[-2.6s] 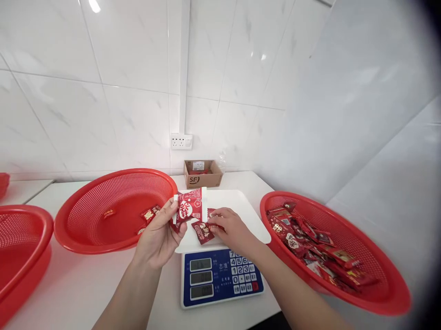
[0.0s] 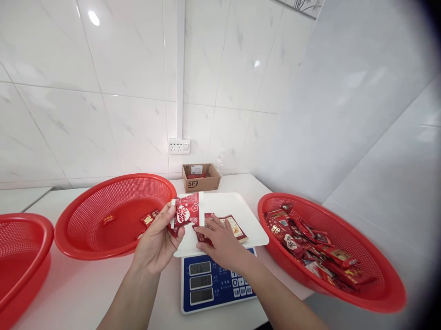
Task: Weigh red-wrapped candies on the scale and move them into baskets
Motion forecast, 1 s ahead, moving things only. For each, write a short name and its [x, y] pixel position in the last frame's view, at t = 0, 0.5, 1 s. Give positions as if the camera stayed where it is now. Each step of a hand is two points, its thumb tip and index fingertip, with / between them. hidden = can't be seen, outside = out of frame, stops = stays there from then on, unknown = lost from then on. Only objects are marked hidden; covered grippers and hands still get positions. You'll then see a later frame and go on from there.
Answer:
right hand: [197, 245]/[194, 231] [221, 232]/[215, 221] [230, 232]/[224, 220]

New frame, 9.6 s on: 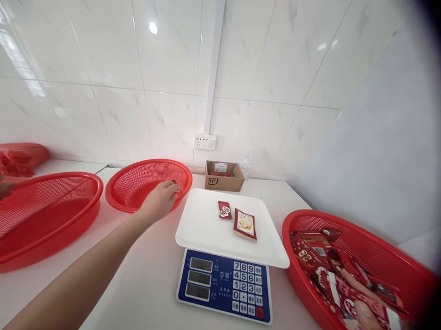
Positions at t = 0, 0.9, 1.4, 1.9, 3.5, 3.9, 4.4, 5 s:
red candy packet with white edges: hidden hidden hidden [359, 303] hidden [250, 265] [250, 244] [232, 217]
small maroon candy packet: hidden hidden hidden hidden hidden [223, 250] [217, 229] [217, 214]
dark red candy packet with white print: [225, 210] [227, 208] [188, 206] [152, 204] stops
left hand: [177, 194]/[182, 192] [220, 213]/[229, 209] [168, 192]/[172, 183] [212, 219]/[214, 204] [209, 238]/[215, 225] [232, 259]/[236, 244] [215, 231]/[218, 228] [213, 221]/[220, 225]

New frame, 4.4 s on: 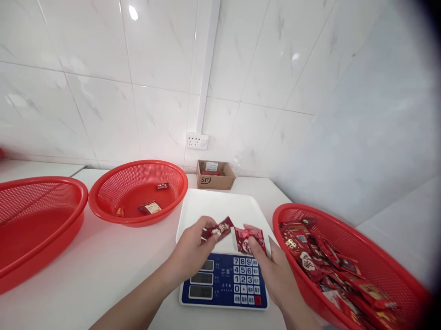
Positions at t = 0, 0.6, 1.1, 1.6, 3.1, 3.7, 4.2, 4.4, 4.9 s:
red candy packet with white edges: [249, 241] [229, 216] stops
small maroon candy packet: [218, 229] [214, 215] stops
red candy packet with white dots: hidden hidden hidden hidden [334, 243] [223, 223] [216, 229] [217, 227] [228, 234]
shiny red candy with round label: hidden hidden hidden hidden hidden [237, 234] [239, 232] [239, 231] [249, 230]
left hand: [218, 233]/[220, 229] [213, 222]/[219, 225] [215, 221]/[219, 219] [235, 233]/[232, 223] [227, 237]/[227, 227] [224, 231]/[227, 217] [214, 229]/[221, 222] [217, 235]/[222, 234] [223, 237]/[228, 240]
right hand: [249, 234]/[245, 223] [230, 225]/[221, 221] [256, 230]/[252, 214] [313, 287]/[300, 251] [321, 237]/[326, 243] [233, 232]/[228, 228] [239, 240]/[232, 227] [238, 242]/[232, 237] [249, 236]/[243, 230]

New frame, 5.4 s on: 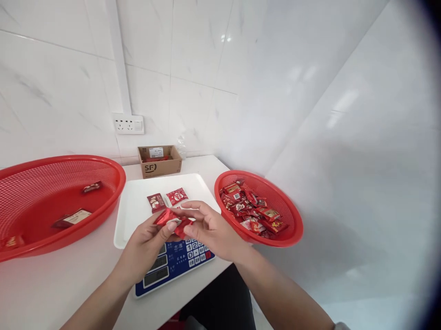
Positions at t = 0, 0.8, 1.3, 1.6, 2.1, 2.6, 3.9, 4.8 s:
shiny red candy with round label: [175, 223] [114, 209] [112, 210] [112, 209] [112, 211] [113, 211] [125, 214] [124, 214]
maroon candy packet with white circle: hidden [242, 209] [247, 206] [234, 192] [192, 207] [189, 211] [185, 212] [185, 212]
left hand: [174, 218]/[179, 211] [113, 199]/[116, 190] [109, 197]/[115, 195] [110, 197]/[115, 193] [109, 198]/[118, 195] [110, 199]/[117, 194] [125, 204]/[123, 199] [124, 202]/[124, 199]
right hand: [185, 225]/[182, 207] [239, 210]/[239, 206] [248, 205]/[245, 203] [236, 192]/[233, 187] [195, 204]/[198, 206] [188, 209]/[190, 210] [231, 223]/[223, 211] [234, 215]/[233, 213]

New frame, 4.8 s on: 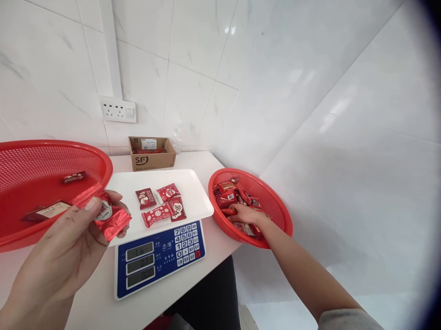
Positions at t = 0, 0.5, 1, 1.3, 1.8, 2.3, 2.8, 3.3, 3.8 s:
shiny red candy with round label: [103, 212] [105, 212] [106, 213] [103, 213] [89, 217] [183, 248] [237, 213] [235, 215] [236, 217]
left hand: [105, 198]/[105, 195] [108, 199]/[107, 194] [102, 205]/[102, 194] [99, 204]/[102, 204] [83, 203]/[98, 200] [184, 259]/[194, 227] [168, 217]/[165, 197] [189, 216]/[184, 193] [172, 200]/[168, 183]
right hand: [226, 214]/[226, 212] [230, 227]/[220, 216] [231, 207]/[227, 196] [229, 195]/[228, 190] [161, 198]/[162, 187] [181, 259]/[171, 236] [235, 217]/[233, 208] [234, 219]/[229, 208] [235, 221]/[230, 209]

